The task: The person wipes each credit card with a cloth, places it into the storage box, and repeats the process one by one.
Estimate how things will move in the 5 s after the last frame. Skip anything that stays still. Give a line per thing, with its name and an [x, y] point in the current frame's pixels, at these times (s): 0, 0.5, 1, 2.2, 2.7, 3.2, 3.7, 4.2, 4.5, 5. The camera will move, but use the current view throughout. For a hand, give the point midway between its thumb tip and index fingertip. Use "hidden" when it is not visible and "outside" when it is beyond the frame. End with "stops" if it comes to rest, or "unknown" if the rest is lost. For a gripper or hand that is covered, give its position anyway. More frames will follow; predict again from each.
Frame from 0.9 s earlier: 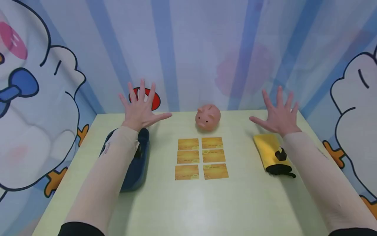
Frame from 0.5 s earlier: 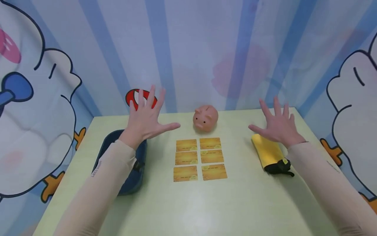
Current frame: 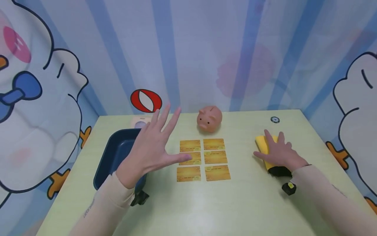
yellow cloth with black trim: [270, 152] [270, 152] [269, 150] [267, 149] [265, 148] [265, 148] [261, 142] [244, 134] [232, 131] [214, 139]
gold credit card: [188, 174] [188, 174] [188, 174] [189, 174] [190, 176] [189, 173] [197, 159] [203, 150] [208, 149] [204, 147]
left hand: [185, 132] [192, 158] [186, 168] [185, 170] [185, 170] [185, 166] [190, 153] [196, 146] [201, 144] [206, 140]
right hand: [254, 140] [255, 146] [256, 145] [257, 145] [256, 145] [257, 144] [253, 137] [238, 130] [226, 129] [210, 139]

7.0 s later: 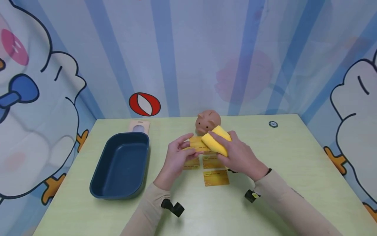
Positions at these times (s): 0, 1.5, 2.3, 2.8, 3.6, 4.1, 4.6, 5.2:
yellow cloth with black trim: [217, 142] [229, 136] [227, 135] [222, 133] [207, 134] [202, 135] [203, 135] [206, 134]
gold credit card: [202, 145] [201, 145] [201, 140] [203, 140] [199, 142] hidden hidden [195, 138]
right hand: [212, 141] [223, 134] [221, 134] [215, 134] [202, 135] [197, 138] [199, 136] [201, 135]

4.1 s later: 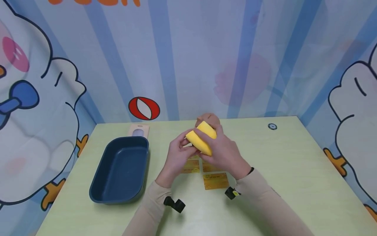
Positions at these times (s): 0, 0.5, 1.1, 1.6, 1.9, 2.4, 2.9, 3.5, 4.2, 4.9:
yellow cloth with black trim: [201, 138] [202, 137] [205, 136] [207, 135] [209, 134] [216, 130] [219, 129] stops
gold credit card: hidden hidden [195, 141] [190, 137] [185, 137] [152, 134] [129, 140] [134, 153] [136, 153] [136, 157]
left hand: [196, 135] [195, 135] [191, 134] [183, 133] [176, 133] [147, 129] [127, 136] [132, 147] [136, 148] [137, 147]
right hand: [196, 140] [198, 139] [201, 138] [203, 136] [206, 135] [212, 132] [214, 130] stops

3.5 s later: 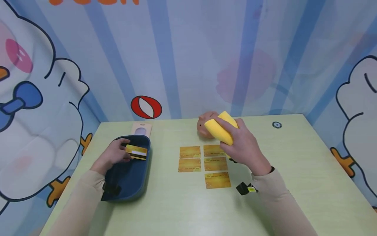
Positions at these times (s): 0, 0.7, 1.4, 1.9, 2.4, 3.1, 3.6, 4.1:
left hand: [135, 146] [138, 147] [139, 146] [154, 128] [186, 139] [191, 155] [188, 160] [190, 162]

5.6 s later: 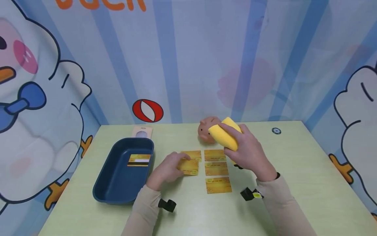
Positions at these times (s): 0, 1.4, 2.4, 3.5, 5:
yellow cloth with black trim: [226, 134] [203, 147] [202, 146] [214, 139] [224, 134]
gold credit card: [188, 167] [194, 150] hidden [195, 142] [196, 145]
left hand: [186, 162] [198, 142] [196, 141] [187, 137] [189, 142]
right hand: [221, 135] [200, 147] [196, 146] [208, 140] [218, 134]

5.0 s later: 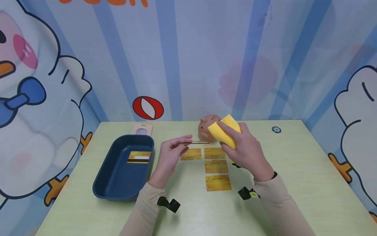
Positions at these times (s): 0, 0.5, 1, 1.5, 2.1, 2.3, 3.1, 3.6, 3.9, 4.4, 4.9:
yellow cloth with black trim: [224, 132] [225, 132] [224, 132] [220, 133] [205, 144] [203, 145] [203, 145] [204, 144] [207, 143] [211, 141] [214, 138]
left hand: [189, 140] [191, 140] [193, 140] [191, 137] [199, 140] [199, 141] [199, 141] [197, 139] [195, 139] [191, 137] [190, 136]
right hand: [218, 132] [218, 132] [218, 132] [214, 134] [201, 144] [198, 146] [198, 146] [200, 145] [202, 145] [205, 144] [209, 141]

